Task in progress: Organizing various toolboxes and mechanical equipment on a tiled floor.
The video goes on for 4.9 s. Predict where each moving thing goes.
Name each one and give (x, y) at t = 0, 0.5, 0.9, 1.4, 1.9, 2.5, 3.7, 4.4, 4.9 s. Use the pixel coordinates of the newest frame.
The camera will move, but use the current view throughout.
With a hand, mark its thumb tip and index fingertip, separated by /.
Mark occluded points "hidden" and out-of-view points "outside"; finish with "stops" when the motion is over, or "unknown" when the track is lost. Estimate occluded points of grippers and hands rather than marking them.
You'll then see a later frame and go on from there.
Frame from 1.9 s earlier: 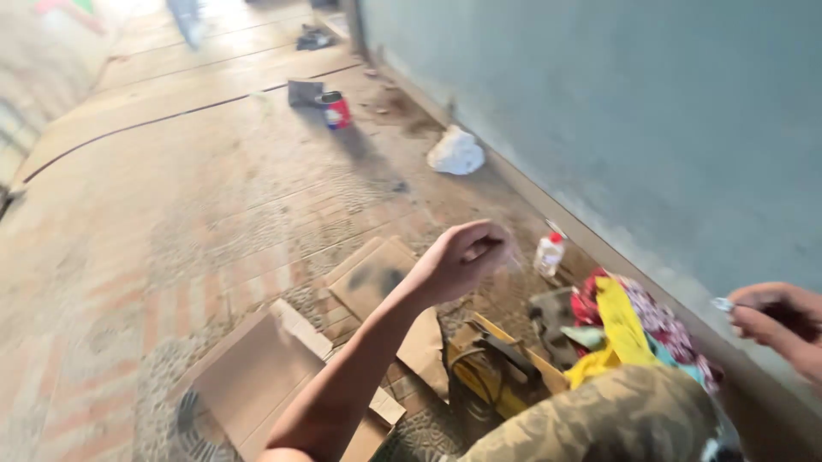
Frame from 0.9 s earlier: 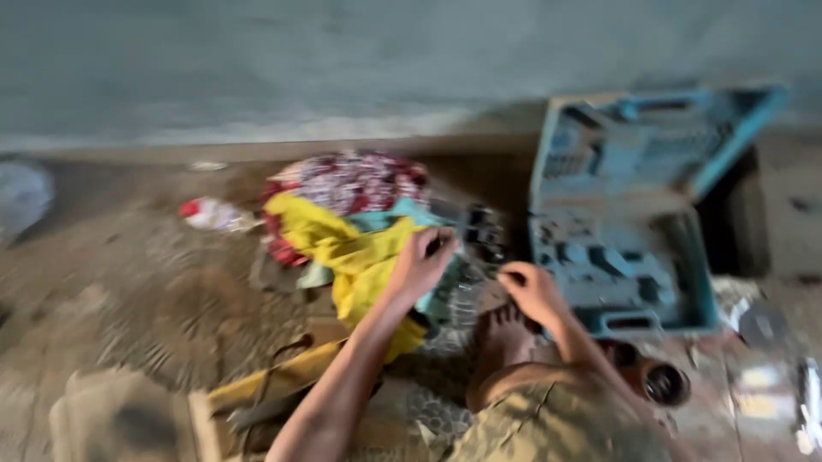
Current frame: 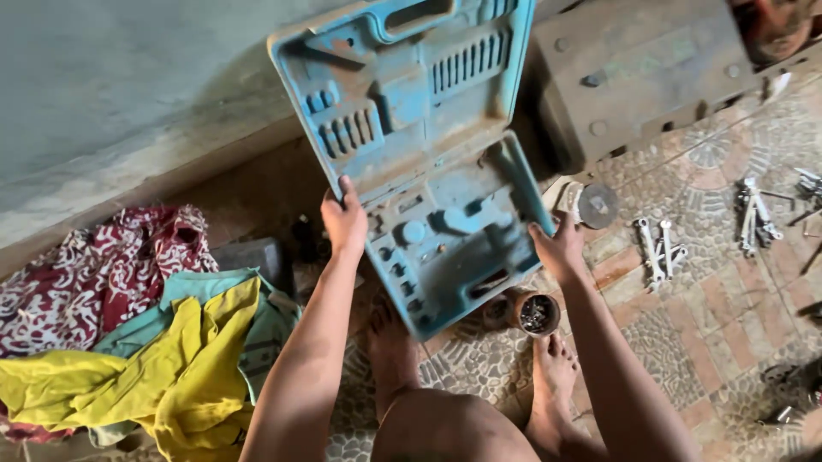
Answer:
blue plastic tool case: (424, 173) (399, 161) (431, 119) hidden outside hidden outside outside outside
left hand: (345, 178)/(352, 183) (279, 174)/(293, 178) (190, 140)/(243, 162) unknown
right hand: (533, 224)/(559, 210) (554, 249)/(563, 232) (679, 240)/(696, 217) outside outside unknown

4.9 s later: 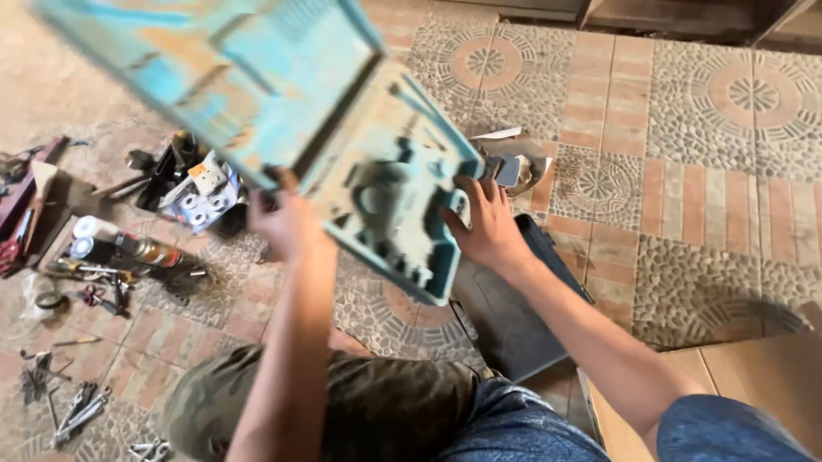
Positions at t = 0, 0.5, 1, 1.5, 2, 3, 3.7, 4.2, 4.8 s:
blue plastic tool case: (327, 135) (442, 116) (487, 94) (603, 144) (618, 172) (635, 213) (656, 226) (677, 216) (668, 217)
left hand: (274, 163)/(275, 168) (408, 153)/(400, 152) (398, 96)/(393, 137) (325, 165)/(347, 164) (309, 167)/(338, 184) (375, 214)/(372, 218) (377, 220)/(375, 226) (423, 212)/(419, 228) (406, 222)/(404, 235)
right hand: (445, 221)/(469, 173) (468, 218)/(458, 187) (526, 182)/(539, 140) (636, 190)/(650, 173) (622, 154)/(634, 140) (695, 241)/(676, 240) (692, 254)/(685, 259) (697, 238)/(693, 240) (710, 247)/(701, 249)

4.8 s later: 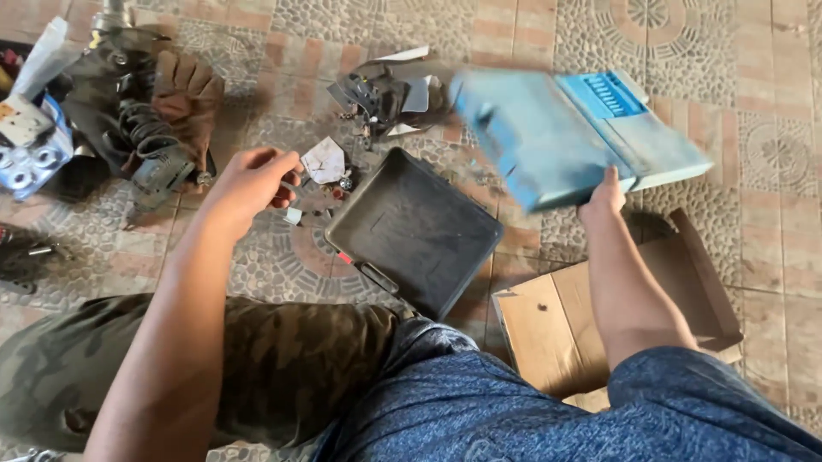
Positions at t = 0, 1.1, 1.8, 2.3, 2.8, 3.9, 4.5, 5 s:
blue plastic tool case: (578, 137) (670, 215) hidden hidden hidden hidden hidden hidden
left hand: (296, 159)/(298, 175) (313, 165)/(312, 176) outside outside outside outside outside outside
right hand: (614, 164)/(606, 167) (640, 256)/(641, 235) (386, 135)/(382, 123) outside outside outside outside outside

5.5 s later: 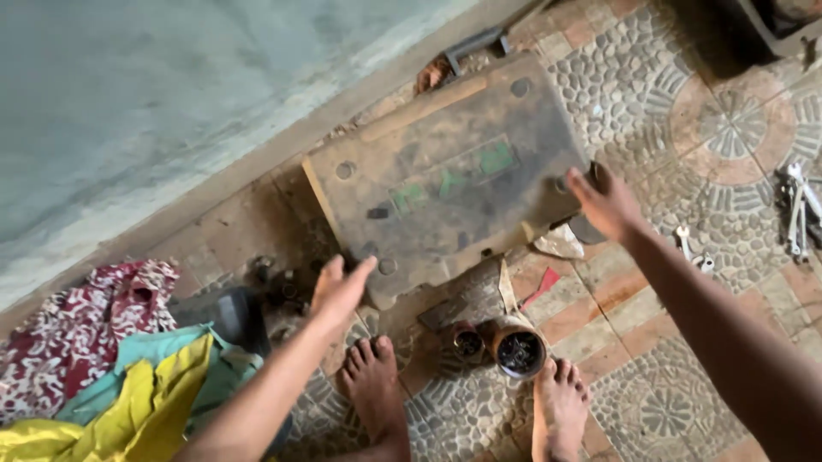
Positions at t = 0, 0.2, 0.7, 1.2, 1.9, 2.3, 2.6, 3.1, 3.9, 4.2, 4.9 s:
dusty gray tool case with green lettering: (450, 180) (447, 189) (463, 199) (418, 169) (411, 165) (411, 165) (411, 165) (411, 165) (411, 165) (411, 165) (416, 184)
black cylindrical socket: hidden hidden hidden (400, 176) (390, 188) (390, 180) (383, 181) (424, 182) (464, 242) (478, 250) (600, 324)
left hand: (372, 262)/(342, 258) (380, 271)/(358, 277) (244, 197)/(262, 208) (185, 153)/(234, 162) (219, 168)/(252, 171) (269, 193)/(258, 167) (311, 203)/(307, 180) (328, 200)/(328, 182) (321, 204)/(320, 187) (319, 203)/(320, 185) (168, 174)/(204, 148)
right hand: (570, 173)/(592, 165) (566, 191)/(587, 181) (674, 18)/(626, 40) (569, 4)/outside (418, 200)/(410, 165) (407, 210)/(397, 185) (412, 192)/(399, 197) (436, 201)/(436, 205) (481, 265)/(475, 228) (500, 264)/(491, 230) (626, 338)/(622, 327)

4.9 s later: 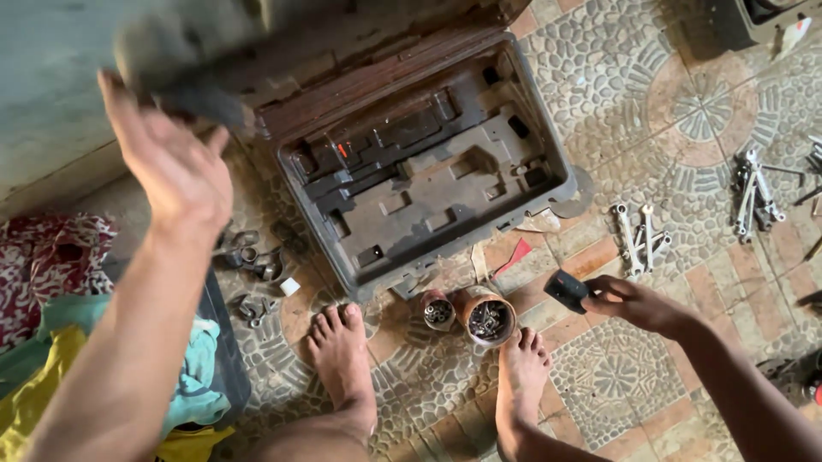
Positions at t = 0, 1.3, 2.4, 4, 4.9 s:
dusty gray tool case with green lettering: (398, 135) (437, 160) (444, 164) outside outside
black cylindrical socket: (569, 291) (289, 278) hidden hidden hidden
left hand: (96, 91)/(145, 68) (315, 284)/(312, 262) (383, 132)/(357, 107) outside outside
right hand: (590, 305)/(586, 295) (483, 279)/(474, 266) (513, 200)/(484, 217) outside outside

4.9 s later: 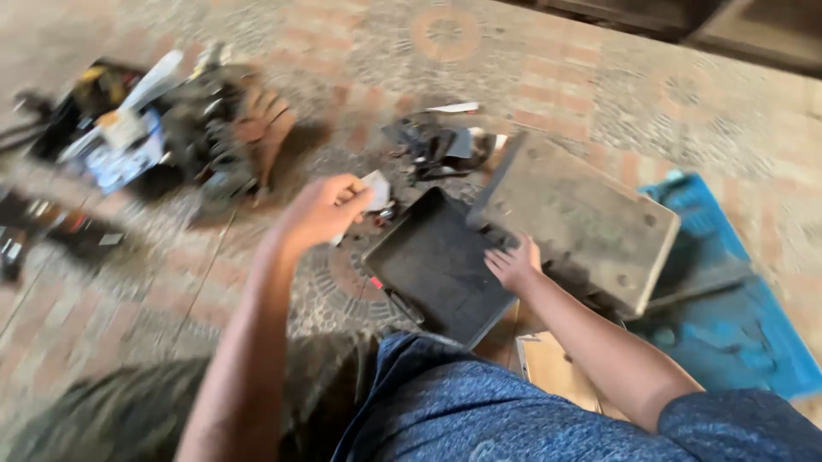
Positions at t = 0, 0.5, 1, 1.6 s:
left hand: (370, 196)/(364, 202) outside outside outside
right hand: (521, 227)/(499, 242) (39, 306)/(32, 316) outside outside

